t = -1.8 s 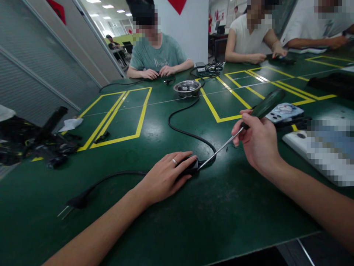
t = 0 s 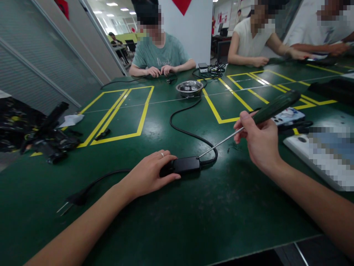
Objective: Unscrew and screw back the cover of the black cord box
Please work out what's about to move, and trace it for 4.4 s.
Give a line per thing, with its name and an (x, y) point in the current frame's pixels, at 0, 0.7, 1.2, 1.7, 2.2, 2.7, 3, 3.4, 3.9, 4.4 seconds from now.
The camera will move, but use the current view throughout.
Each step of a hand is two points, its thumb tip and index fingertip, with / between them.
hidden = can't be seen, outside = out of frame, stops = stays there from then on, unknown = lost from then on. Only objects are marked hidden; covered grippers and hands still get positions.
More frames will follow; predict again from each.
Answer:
green-handled screwdriver: (250, 124) (243, 122) (246, 125) (245, 121) (246, 123) (250, 127) (247, 123) (248, 125) (252, 128) (281, 117)
right hand: (245, 112)/(243, 123) (245, 113)/(240, 116) (247, 117)/(244, 115) (243, 114)/(243, 120) (252, 119)/(243, 113) (252, 112)/(248, 118) (254, 115)/(246, 115) (252, 111)/(249, 117) (258, 106)/(252, 113) (280, 100)/(277, 105)

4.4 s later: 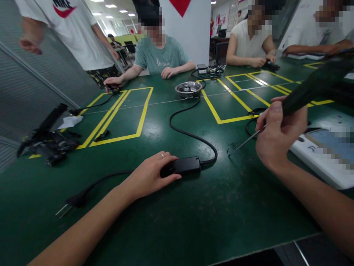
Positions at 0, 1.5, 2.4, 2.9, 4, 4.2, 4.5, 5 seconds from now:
green-handled screwdriver: (279, 117) (232, 133) (230, 134) (229, 134) (233, 132) (233, 132) (230, 134) (231, 137)
left hand: (179, 176)/(179, 161) (185, 177)/(186, 161) (186, 176)/(187, 161) (182, 173)/(184, 159) (178, 170)/(181, 169) (180, 173)/(182, 166) (183, 176)/(185, 160) (183, 175)/(185, 160)
right hand: (278, 100)/(275, 105) (245, 117)/(233, 124) (237, 121)/(231, 126) (237, 120)/(231, 125) (244, 115)/(233, 124) (244, 115)/(234, 123) (237, 124)/(230, 124) (232, 127)/(230, 128)

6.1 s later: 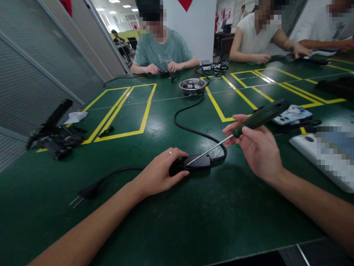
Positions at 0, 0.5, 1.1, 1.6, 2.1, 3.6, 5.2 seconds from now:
green-handled screwdriver: (237, 132) (239, 135) (237, 130) (234, 129) (234, 130) (235, 147) (255, 155)
black cord box cover: (196, 161) (196, 161) (196, 161) (196, 161) (196, 161) (195, 162) (133, 132)
black cord box base shell: (196, 168) (196, 168) (196, 168) (196, 168) (196, 168) (196, 170) (135, 137)
black power cord with circuit board: (196, 164) (196, 164) (196, 164) (196, 164) (196, 164) (195, 165) (133, 134)
left hand: (186, 172)/(189, 158) (186, 172)/(188, 158) (186, 173)/(188, 158) (186, 173)/(188, 158) (186, 173)/(188, 158) (197, 174)/(200, 154) (140, 138)/(136, 126)
right hand: (242, 128)/(237, 118) (236, 124)/(234, 132) (234, 128)/(234, 127) (241, 124)/(235, 124) (240, 125)/(237, 124) (225, 130)/(232, 141) unknown

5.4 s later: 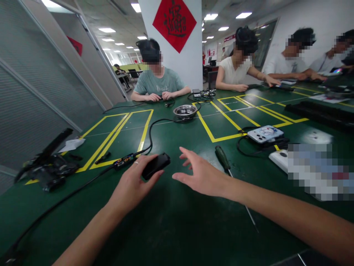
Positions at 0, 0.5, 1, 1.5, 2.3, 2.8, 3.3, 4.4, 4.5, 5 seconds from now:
black cord box cover: (157, 165) (178, 171) (209, 150) (215, 148) (206, 155) stops
black cord box base shell: (125, 164) (125, 164) (125, 164) (125, 164) (125, 164) (142, 165) (181, 196) (186, 198) (186, 197) (182, 195)
black power cord with circuit board: (125, 160) (125, 160) (126, 160) (122, 159) (109, 154) (114, 153) (146, 158) (185, 188) stops
left hand: (160, 172)/(158, 156) (167, 182)/(171, 165) (129, 164)/(125, 159) (129, 162)/(122, 157) (120, 155)/(106, 152) (123, 155)/(110, 151) (148, 163)/(144, 158) (186, 206)/(183, 180) (186, 206)/(185, 179) (183, 198)/(185, 182)
right hand: (174, 175)/(178, 149) (185, 167)/(181, 162) (211, 141)/(204, 142) (218, 139)/(209, 142) (142, 178)/(144, 167) (141, 173)/(137, 171) (191, 204)/(181, 204) (194, 177)/(199, 180) (194, 178)/(200, 180) (193, 185)/(197, 184)

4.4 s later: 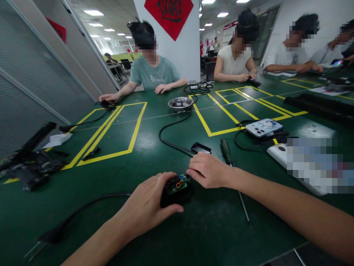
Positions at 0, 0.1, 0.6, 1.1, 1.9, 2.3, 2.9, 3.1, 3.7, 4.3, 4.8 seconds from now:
black cord box cover: (201, 149) (201, 149) (201, 149) (201, 149) (203, 151) (205, 147) (205, 142) (193, 165) (175, 183) (174, 183) (177, 182)
left hand: (179, 204)/(175, 177) (178, 203)/(178, 176) (176, 195)/(178, 179) (175, 195)/(179, 181) (180, 197)/(183, 172) (179, 197)/(182, 172) (155, 186)/(156, 183) (158, 189)/(159, 191) (160, 189)/(163, 193) (156, 191)/(162, 179) (187, 196)/(185, 167)
right hand: (187, 173)/(193, 176) (188, 175)/(194, 176) (186, 181)/(191, 180) (190, 180)/(192, 182) (204, 156)/(205, 154) (203, 151)/(204, 148) (206, 136)/(198, 135) (193, 160)/(184, 157) (175, 194)/(170, 173) (180, 184)/(176, 162) (219, 155)/(234, 158)

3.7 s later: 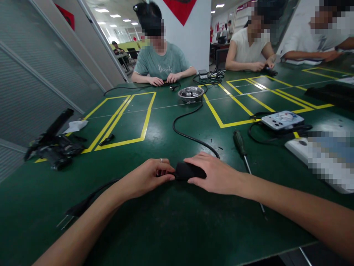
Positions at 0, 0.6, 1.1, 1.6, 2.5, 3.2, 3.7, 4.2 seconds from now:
green-handled screwdriver: (247, 163) (247, 163) (246, 161) (248, 136) (260, 123) (245, 132) stops
small black screw: (211, 140) (211, 140) (211, 140) (211, 140) (209, 142) (201, 160) stops
left hand: (175, 175)/(177, 179) (171, 177)/(175, 166) (201, 184)/(198, 156) (195, 181)/(202, 169) stops
right hand: (190, 181)/(184, 161) (196, 172)/(190, 150) (232, 147)/(247, 150) (241, 119)/(242, 129) (250, 118)/(259, 111) (241, 126)/(243, 121) (237, 128)/(242, 123) (241, 125)/(244, 124)

